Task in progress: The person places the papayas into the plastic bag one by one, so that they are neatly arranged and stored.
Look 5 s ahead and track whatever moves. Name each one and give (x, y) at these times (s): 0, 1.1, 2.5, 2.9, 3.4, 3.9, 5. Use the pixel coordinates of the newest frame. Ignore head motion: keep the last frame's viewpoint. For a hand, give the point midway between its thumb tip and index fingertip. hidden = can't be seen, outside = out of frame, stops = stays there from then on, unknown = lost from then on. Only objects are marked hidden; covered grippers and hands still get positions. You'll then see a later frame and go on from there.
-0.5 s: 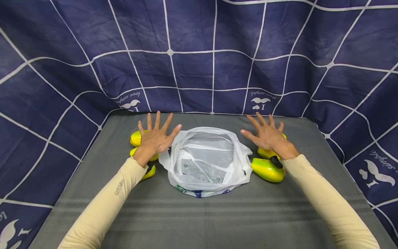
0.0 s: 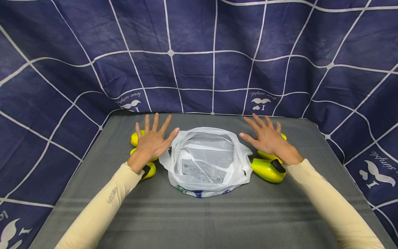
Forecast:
yellow-green papaya: hidden (268, 139) (268, 139) (268, 139) (268, 138) (269, 137) (254, 132)
left hand: (170, 122) (172, 151) (183, 170) (182, 172) stops
right hand: (242, 126) (255, 138) (269, 134) (269, 138) (269, 139) (269, 137) (254, 131)

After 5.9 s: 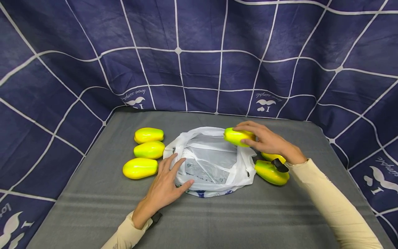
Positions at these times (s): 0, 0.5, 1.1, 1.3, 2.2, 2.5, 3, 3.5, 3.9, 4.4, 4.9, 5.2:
yellow-green papaya: (239, 137) (225, 142) (209, 148) (206, 149) (201, 143) stops
right hand: (237, 136) (222, 141) (205, 148) (201, 148) (196, 143) (195, 141) (195, 140) (197, 140) (198, 139) (199, 139) (212, 137) (230, 137)

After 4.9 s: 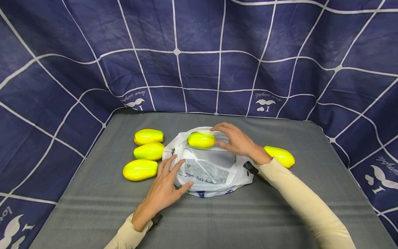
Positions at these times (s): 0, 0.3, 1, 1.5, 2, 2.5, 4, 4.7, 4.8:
yellow-green papaya: (280, 156) (280, 156) (280, 156) (280, 156) (277, 157) (277, 157) (260, 135) (240, 135) (235, 136)
right hand: (211, 138) (229, 137) (269, 144) (276, 151) (273, 153) (272, 153) (256, 132) (234, 131) (229, 133)

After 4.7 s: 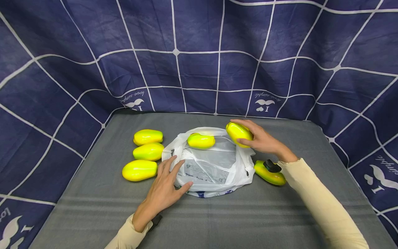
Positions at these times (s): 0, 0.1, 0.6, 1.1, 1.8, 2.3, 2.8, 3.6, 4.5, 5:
yellow-green papaya: (239, 135) (235, 136) (226, 145) stops
right hand: (233, 131) (229, 133) (219, 143) (220, 144) (221, 142) (223, 144) (222, 143) (225, 140) (244, 141) (257, 146)

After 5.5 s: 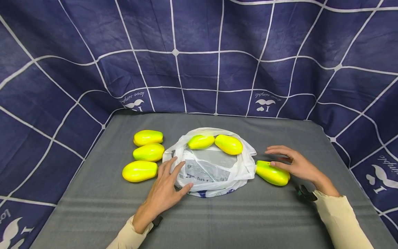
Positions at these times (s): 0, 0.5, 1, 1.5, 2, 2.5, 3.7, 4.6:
yellow-green papaya: (272, 173) (272, 173) (271, 173) (271, 174) (272, 174) (275, 169) (261, 156) (234, 152)
right hand: (269, 160) (268, 168) (267, 170) (266, 172) (268, 172) (270, 168) (257, 154) (228, 152)

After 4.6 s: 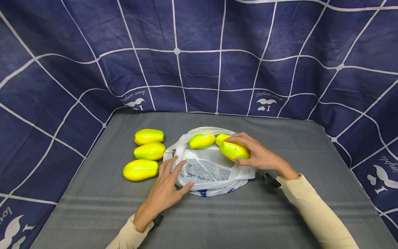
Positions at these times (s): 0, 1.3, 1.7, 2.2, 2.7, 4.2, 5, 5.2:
yellow-green papaya: (235, 151) (227, 157) stops
right hand: (229, 151) (221, 158) (224, 159) (227, 158) (226, 158) (254, 152) (251, 156) (251, 156)

